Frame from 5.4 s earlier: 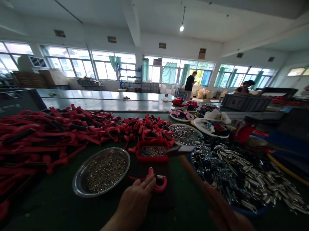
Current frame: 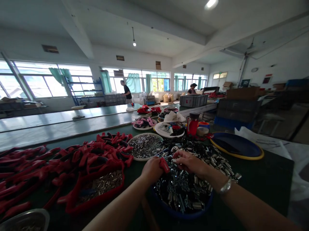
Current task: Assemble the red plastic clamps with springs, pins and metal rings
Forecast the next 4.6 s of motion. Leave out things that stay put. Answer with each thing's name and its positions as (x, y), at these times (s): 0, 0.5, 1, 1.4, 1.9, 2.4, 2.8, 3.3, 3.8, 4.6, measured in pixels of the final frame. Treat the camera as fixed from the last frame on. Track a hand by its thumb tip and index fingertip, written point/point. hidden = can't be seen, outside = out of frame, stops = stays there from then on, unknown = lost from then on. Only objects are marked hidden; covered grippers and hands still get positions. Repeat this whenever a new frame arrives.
red plastic clamp handle: (164, 166) (157, 163) (164, 177) (151, 185) (121, 222) (113, 230) outside outside outside (117, 214)
metal coil spring: (175, 160) (183, 165) (185, 166) (175, 174) (138, 205) (128, 214) (118, 219) outside outside (114, 206)
left hand: (161, 168)/(164, 169) (160, 168)/(160, 166) (161, 180)/(166, 180) (162, 182)/(161, 185) (136, 211)/(137, 214) (124, 217)/(126, 221) (125, 226)/(128, 230) outside outside (117, 204)/(121, 214)
right hand: (175, 159)/(173, 159) (183, 166)/(181, 165) (186, 165)/(181, 163) (172, 178)/(173, 172) (140, 203)/(141, 199) (131, 209)/(134, 206) (114, 221)/(116, 208) outside (112, 223)/(119, 219) (132, 194)/(129, 192)

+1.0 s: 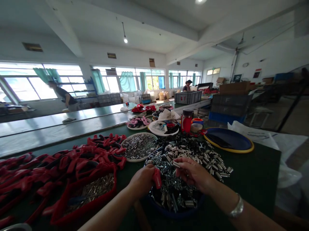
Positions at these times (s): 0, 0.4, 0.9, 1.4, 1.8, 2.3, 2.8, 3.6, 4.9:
red plastic clamp handle: (156, 178) (142, 188) (109, 230) outside outside outside outside (106, 221) (95, 228)
metal coil spring: (177, 165) (166, 174) (126, 212) (116, 221) (101, 230) outside outside (102, 214) (98, 214)
left hand: (154, 180)/(158, 180) (153, 183)/(152, 186) (125, 217)/(127, 220) (113, 224)/(115, 228) outside outside outside (106, 210)/(110, 221) (99, 216)/(106, 223)
right hand: (177, 164)/(173, 162) (162, 179)/(164, 172) (127, 209)/(130, 204) (118, 217)/(124, 212) outside/(100, 218) outside outside/(107, 227) (121, 200)/(118, 197) (135, 168)/(138, 164)

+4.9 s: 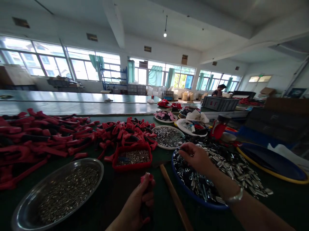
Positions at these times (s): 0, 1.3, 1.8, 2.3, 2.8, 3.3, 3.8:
red plastic clamp handle: (146, 182) (121, 221) (138, 190) (134, 194) (132, 190) (130, 189) (131, 196)
metal coil spring: (148, 174) (127, 195) (135, 174) (142, 180) (136, 180) (131, 182) (134, 186)
small metal ring: (179, 150) hidden (150, 187) (145, 190) (141, 187) (140, 187) (141, 194)
left hand: (148, 175)/(153, 182) outside/(125, 227) (147, 187)/(144, 189) (143, 188)/(144, 188) (136, 185)/(137, 191) (134, 185)/(135, 193) (135, 186)/(138, 197)

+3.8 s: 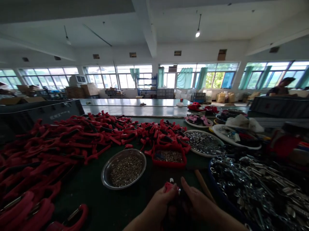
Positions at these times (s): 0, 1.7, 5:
wooden-handled hammer: (203, 185) (208, 189) (226, 200)
red plastic clamp handle: (169, 188) (169, 182) hidden
metal coil spring: (171, 181) (181, 187) hidden
small metal ring: (179, 191) (171, 191) hidden
left hand: (176, 180)/(178, 191) (169, 148)/(168, 148) (96, 150)/(93, 148)
right hand: (182, 180)/(182, 202) (215, 211)/(210, 197) unknown

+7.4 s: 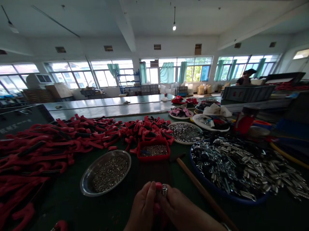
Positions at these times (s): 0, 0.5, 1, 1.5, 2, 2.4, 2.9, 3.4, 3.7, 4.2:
red plastic clamp handle: (158, 204) (159, 199) (157, 186) (158, 180) (156, 183) (156, 183) (156, 183) (159, 183) stops
red plastic clamp hook: (158, 187) (158, 177) (156, 167) (162, 169) (159, 169) (159, 169) (159, 169) (160, 169) stops
metal coil spring: (165, 190) (161, 180) (160, 172) (166, 176) stops
small metal pin: hidden hidden hidden hidden (159, 145) (158, 141) (168, 156) (169, 169) (169, 169) hidden
small metal pin: hidden hidden hidden hidden (157, 147) (154, 143) (150, 152) (156, 171) hidden hidden
left hand: (157, 183)/(160, 196) (155, 170)/(157, 171) (165, 197)/(154, 162) (161, 185)/(159, 160) (159, 148)/(158, 148) (153, 143)/(153, 145) (152, 152)/(151, 154) (157, 170)/(159, 171) stops
right hand: (158, 194)/(156, 200) (152, 178)/(152, 186) (161, 161)/(159, 171) unknown

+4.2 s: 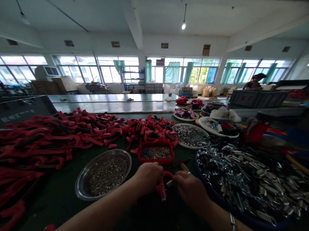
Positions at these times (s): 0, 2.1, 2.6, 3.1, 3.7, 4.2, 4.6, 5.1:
wooden-handled hammer: (185, 169) (200, 196) (207, 208) (207, 208) hidden hidden hidden hidden
red plastic clamp handle: (161, 191) (160, 195) (153, 177) (152, 183) (154, 180) stops
red plastic clamp hook: (165, 175) (161, 178) (156, 193) (157, 196) (161, 194) stops
metal coil spring: (169, 184) (168, 188) (162, 180) (161, 182) (163, 180) stops
blue-handled pick tool: (146, 154) (146, 154) (146, 154) (146, 154) (148, 143) (172, 157) (169, 175) (171, 172)
left hand: (160, 176)/(160, 177) (158, 217)/(159, 184) (156, 165)/(151, 186) (152, 175)/(150, 167) (153, 176)/(151, 169) stops
right hand: (178, 181)/(172, 181) (214, 219)/(200, 198) (166, 183)/(165, 183) (165, 163)/(166, 163) (148, 146)/(149, 142) (170, 160)/(172, 155) (165, 178)/(167, 172) (166, 175)/(171, 170)

